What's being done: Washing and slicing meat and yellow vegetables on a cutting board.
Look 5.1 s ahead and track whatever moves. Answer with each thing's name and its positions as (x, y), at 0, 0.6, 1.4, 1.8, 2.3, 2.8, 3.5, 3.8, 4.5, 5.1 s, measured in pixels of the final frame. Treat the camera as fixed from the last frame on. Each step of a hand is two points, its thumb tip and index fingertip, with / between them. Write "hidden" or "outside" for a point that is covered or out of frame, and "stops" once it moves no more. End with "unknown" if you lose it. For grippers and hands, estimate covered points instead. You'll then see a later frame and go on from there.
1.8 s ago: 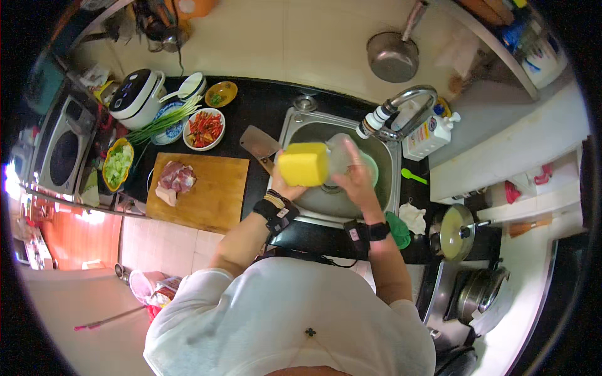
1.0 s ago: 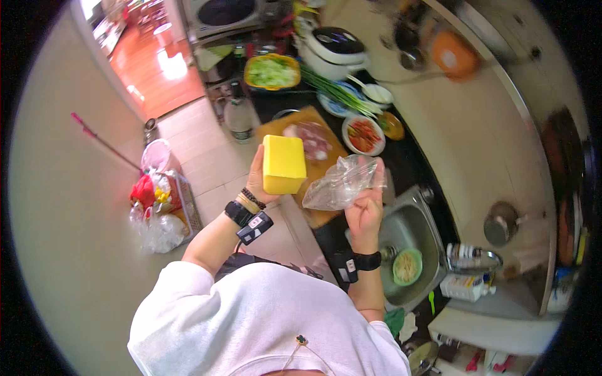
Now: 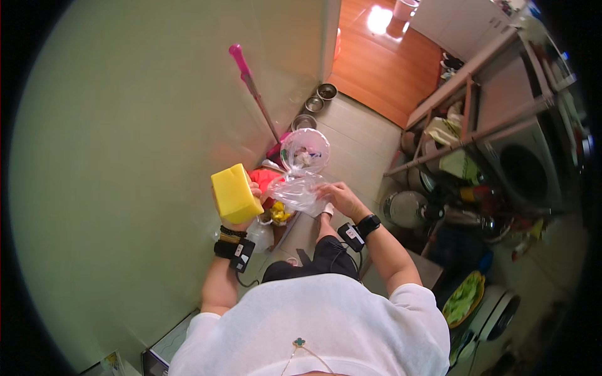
yellow food block: (235, 194) (250, 181) (371, 285) outside outside outside outside outside outside outside
clear plastic bag: (299, 193) (304, 149) hidden hidden hidden hidden hidden hidden hidden hidden
left hand: (229, 185)/(240, 184) (245, 168)/(257, 166) (377, 265)/(391, 279) outside outside outside outside outside outside outside
right hand: (323, 190)/(315, 192) (312, 158)/(319, 152) (343, 364)/(344, 360) outside outside outside outside outside outside outside

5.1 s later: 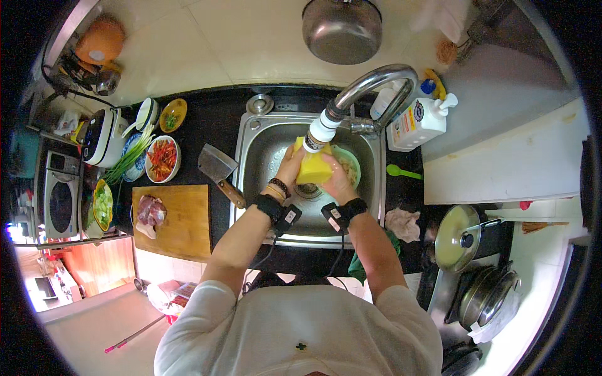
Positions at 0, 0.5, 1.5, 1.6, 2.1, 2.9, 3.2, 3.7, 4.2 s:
yellow food block: (313, 164) (307, 156) (300, 180) (299, 184) (315, 182) (186, 222) (174, 226) stops
cleaver with wooden handle: (220, 171) (220, 171) (220, 171) (220, 171) (220, 171) (220, 171) (224, 164) (177, 225) (178, 226)
left hand: (301, 147)/(307, 144) (292, 142)/(312, 139) (297, 162)/(304, 160) (308, 165)/(307, 162) (331, 175)/(313, 162) (195, 215)/(188, 206) (194, 223)/(177, 204) stops
right hand: (327, 153)/(315, 149) (338, 136)/(339, 123) (312, 158)/(307, 156) (311, 168)/(305, 161) (330, 179)/(328, 169) (201, 205)/(204, 193) (237, 187)/(239, 171) (197, 257)/(195, 237) (196, 257)/(196, 239)

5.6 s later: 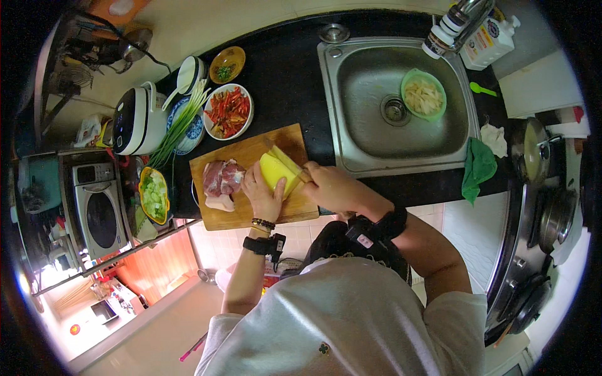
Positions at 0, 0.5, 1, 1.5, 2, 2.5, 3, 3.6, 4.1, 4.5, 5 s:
cleaver with wooden handle: (287, 162) (283, 165) (277, 159) (286, 156) (275, 170) (273, 166) (270, 164) (290, 146) (324, 138) (374, 130) (368, 128)
thin yellow slices: hidden hidden hidden (286, 159) (286, 159) (286, 159) (286, 159) (293, 157) (296, 161) (290, 152) (315, 143)
left hand: (283, 180)/(258, 162) (284, 182)/(259, 163) (285, 182)/(259, 164) (281, 179)/(248, 162) (284, 187)/(256, 164) (284, 189)/(262, 165) (282, 188)/(261, 166) (288, 187)/(260, 162) (287, 152)/(295, 139) (284, 157)/(281, 148) (309, 158)/(305, 152)
right hand: (308, 186)/(311, 178) (302, 198)/(307, 186) (290, 184)/(297, 175) (312, 180)/(308, 164) (301, 203)/(299, 184) (297, 194)/(300, 182) (292, 192)/(297, 183) (315, 175)/(313, 157) (344, 172)/(346, 163) (388, 164)/(390, 160) (386, 159)/(384, 151)

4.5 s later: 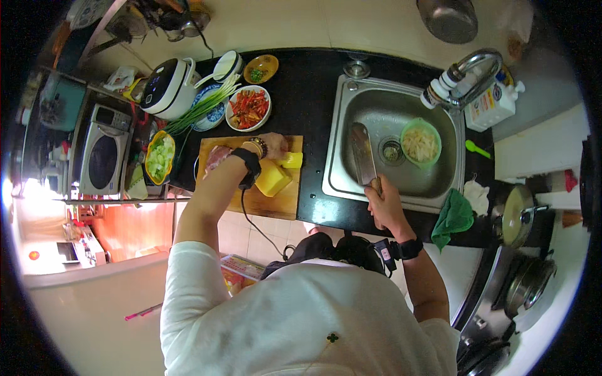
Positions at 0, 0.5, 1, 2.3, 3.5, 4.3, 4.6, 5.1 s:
yellow food block: (272, 178) (272, 178) (272, 178) (272, 178) (272, 178) (272, 178) (272, 178) (274, 163)
cleaver with wooden handle: (364, 158) (360, 157) (338, 163) (351, 154) (388, 135) (381, 137) (380, 136) (319, 140)
thin yellow slices: (291, 160) (314, 158) (206, 242) hidden hidden hidden hidden hidden
left hand: (284, 162)/(284, 154) (304, 169)/(303, 163) (201, 247)/(205, 240) (345, 174)/(355, 176) (388, 156)/(393, 147) (388, 176)/(376, 147) (275, 146)/(264, 132) (289, 161)/(267, 151)
right hand: (367, 189)/(370, 187) (368, 186)/(368, 180) (346, 166)/(347, 172) (356, 191)/(363, 167) (431, 97)/(432, 85) (386, 148)/(376, 150) (377, 158)/(379, 159) (322, 167)/(326, 167)

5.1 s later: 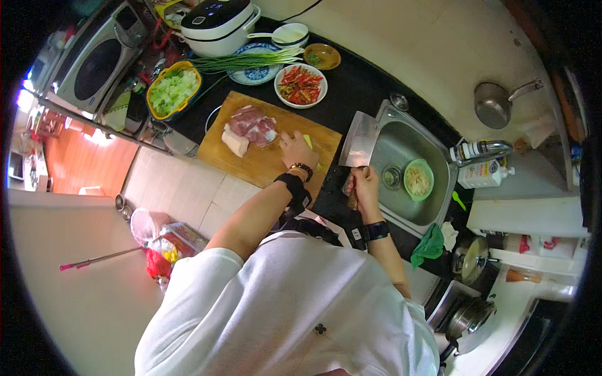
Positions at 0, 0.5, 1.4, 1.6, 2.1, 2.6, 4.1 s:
yellow food block: (306, 148) (291, 159) (280, 156) (291, 155) (295, 157) (289, 157) (289, 157)
cleaver with wooden handle: (359, 144) (389, 149) (381, 160) (378, 164) (367, 162) (357, 155) (353, 156)
piece of raw red meat: (253, 125) (253, 125) (253, 125) (253, 125) (253, 125) (240, 123) (247, 121)
left hand: (316, 150)/(296, 133) (281, 154)/(275, 139) (280, 161)/(273, 126) (293, 161)/(283, 127) (294, 170)/(282, 141) (267, 131)/(269, 118) (246, 120)/(235, 102)
right hand: (353, 168)/(355, 169) (382, 170)/(383, 169) (376, 181)/(376, 183) (373, 186)/(373, 186) (371, 184)/(378, 176) (362, 185)/(364, 176) (358, 185)/(363, 173)

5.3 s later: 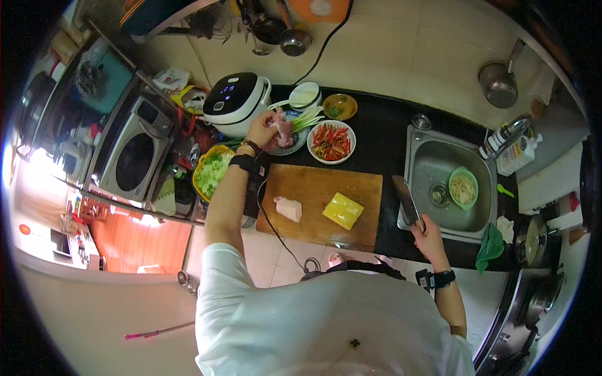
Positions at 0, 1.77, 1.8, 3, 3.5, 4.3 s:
cleaver with wooden handle: (406, 202) (416, 208) (418, 209) (413, 201) (413, 205) (378, 204)
piece of raw red meat: (281, 130) (291, 137) stops
pale piece of pork fat: (288, 209) (286, 148) (289, 146) (280, 146) stops
bunch of green onions: (299, 122) (299, 122) (299, 122) (207, 96) (219, 163) (223, 166)
left hand: (277, 126)/(277, 116) (285, 147)/(287, 142) (286, 148)/(288, 146) (209, 109)/(201, 98) (227, 164)/(216, 155) (339, 226)/(350, 198)
right hand: (413, 227)/(417, 218) (421, 233)/(424, 226) (422, 233)/(425, 226) (418, 225)/(420, 216) (419, 230)/(423, 219) (389, 223)/(388, 214)

